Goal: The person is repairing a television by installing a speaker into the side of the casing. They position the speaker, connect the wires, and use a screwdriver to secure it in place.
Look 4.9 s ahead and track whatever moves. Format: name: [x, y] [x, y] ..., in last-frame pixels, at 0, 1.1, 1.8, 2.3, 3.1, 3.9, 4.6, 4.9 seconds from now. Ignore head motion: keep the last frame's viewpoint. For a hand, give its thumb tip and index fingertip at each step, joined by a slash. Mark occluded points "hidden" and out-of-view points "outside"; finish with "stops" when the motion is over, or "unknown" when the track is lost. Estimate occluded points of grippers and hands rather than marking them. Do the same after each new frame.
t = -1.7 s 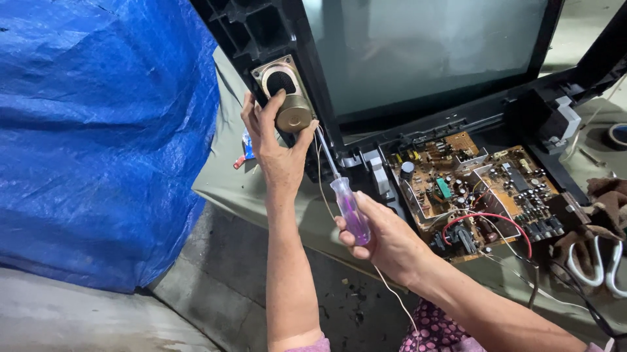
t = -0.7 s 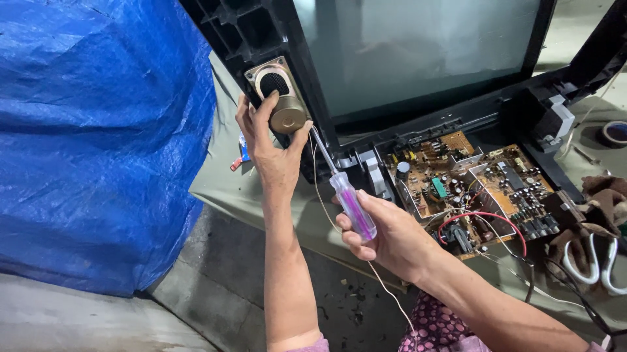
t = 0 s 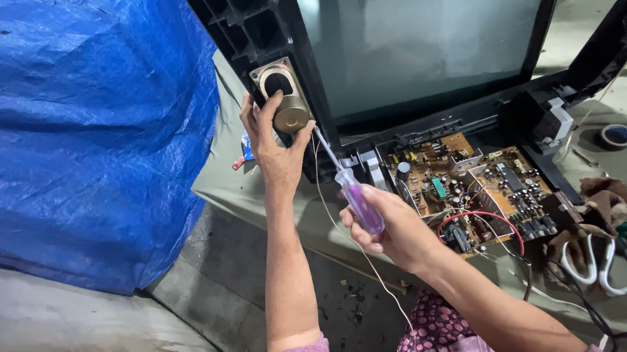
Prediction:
purple-handled screwdriver: [347, 182] [342, 181] [339, 183] [343, 180] [345, 181] [347, 179] [347, 183] [354, 227]
right hand: [361, 187]/[338, 193] [353, 190]/[342, 201] [351, 189]/[340, 203] [350, 188]/[341, 196] [352, 187]/[346, 195] [359, 182]/[346, 189] [361, 185]/[346, 202] [369, 231]/[357, 238]

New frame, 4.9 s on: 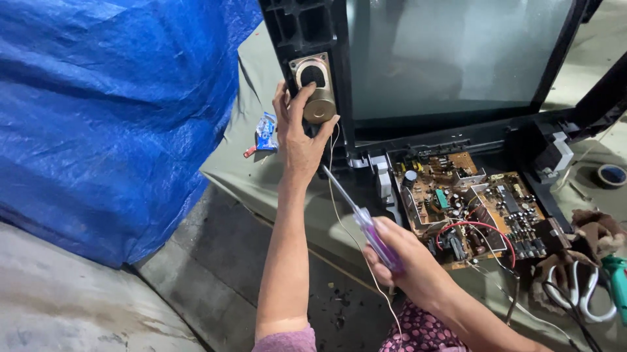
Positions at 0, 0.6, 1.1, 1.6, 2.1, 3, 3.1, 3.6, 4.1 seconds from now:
purple-handled screwdriver: [363, 219] [420, 270] [440, 267] [469, 270] [615, 211] outside outside outside outside
small dark screw: hidden hidden hidden hidden hidden outside outside outside [581, 161]
left hand: [335, 116]/[313, 88] [337, 116]/[307, 86] [337, 116]/[307, 84] [341, 116]/[302, 86] [356, 115]/[315, 83] [365, 111]/[333, 80] [365, 111]/[333, 80] [359, 113]/[316, 84] [340, 116]/[299, 89]
right hand: [378, 224]/[364, 231] [435, 280]/[424, 279] [458, 277]/[441, 276] [494, 281]/[471, 282] [626, 248]/[625, 223] outside outside outside outside

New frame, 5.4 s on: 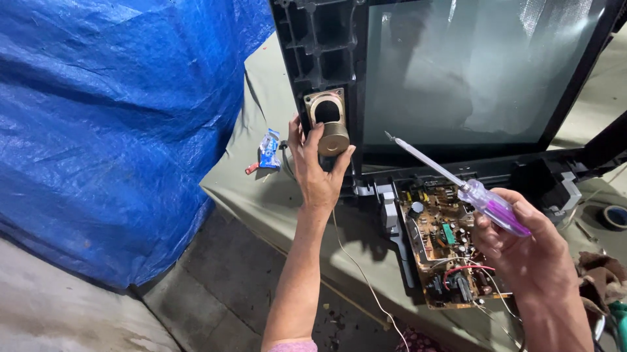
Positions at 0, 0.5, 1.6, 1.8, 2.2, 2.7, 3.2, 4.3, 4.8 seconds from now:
purple-handled screwdriver: [470, 191] [448, 182] [441, 179] [439, 177] [430, 178] [426, 182] [425, 182] [438, 194] [430, 193]
small dark screw: [389, 135] [372, 129] [365, 125] [364, 122] [360, 126] [356, 133] [354, 134] [354, 132] [353, 128]
left hand: [351, 146]/[321, 127] [351, 143]/[321, 124] [347, 140]/[341, 132] [346, 139]/[348, 134] [342, 134]/[350, 133] [350, 143]/[350, 132] [351, 139]/[350, 135] [348, 136]/[350, 135] [346, 133]/[349, 132]
right hand: [518, 208]/[490, 197] [490, 200]/[465, 189] [483, 196]/[459, 185] [482, 195]/[459, 185] [472, 195]/[451, 186] [466, 196]/[448, 190] [462, 197]/[445, 188] [468, 223]/[436, 204] [444, 235]/[422, 209]

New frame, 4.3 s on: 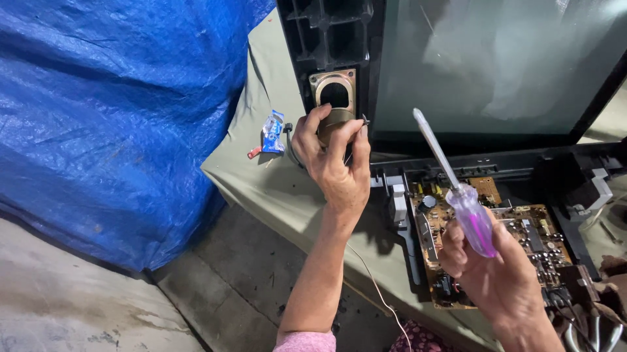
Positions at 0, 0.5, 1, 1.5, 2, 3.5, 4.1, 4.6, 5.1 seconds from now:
purple-handled screwdriver: [459, 194] [449, 191] [430, 207] [421, 202] [419, 203] [422, 203] [421, 196] [425, 195] [472, 175]
right hand: [495, 230]/[456, 204] [464, 240]/[439, 208] [461, 244]/[441, 213] [453, 240]/[432, 210] [446, 243]/[432, 208] [451, 239]/[434, 208] [458, 225]/[426, 232] [459, 226]/[429, 217] [459, 228]/[450, 194]

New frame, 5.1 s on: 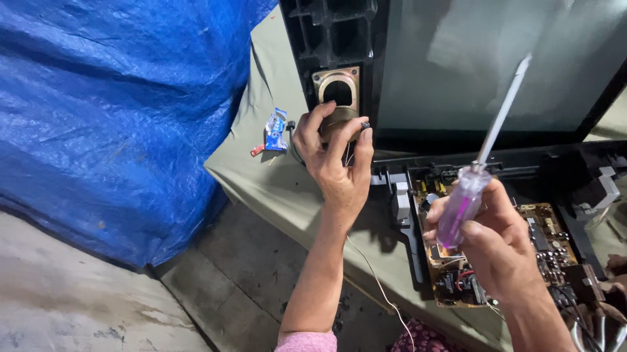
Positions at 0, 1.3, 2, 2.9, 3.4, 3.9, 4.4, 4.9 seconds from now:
purple-handled screwdriver: [476, 172] [431, 188] [426, 187] [409, 193] [404, 199] stops
small dark screw: [365, 125] [357, 121] [356, 121] [355, 122] [360, 120] [355, 121] stops
left hand: [364, 128]/[365, 120] [352, 128]/[362, 120] [350, 129]/[360, 121] [346, 126]/[363, 120] [352, 126]/[362, 119] [347, 126]/[361, 130] stops
right hand: [463, 226]/[454, 192] [438, 220]/[445, 189] [432, 217]/[440, 186] [426, 224]/[423, 194] [418, 228]/[411, 203] stops

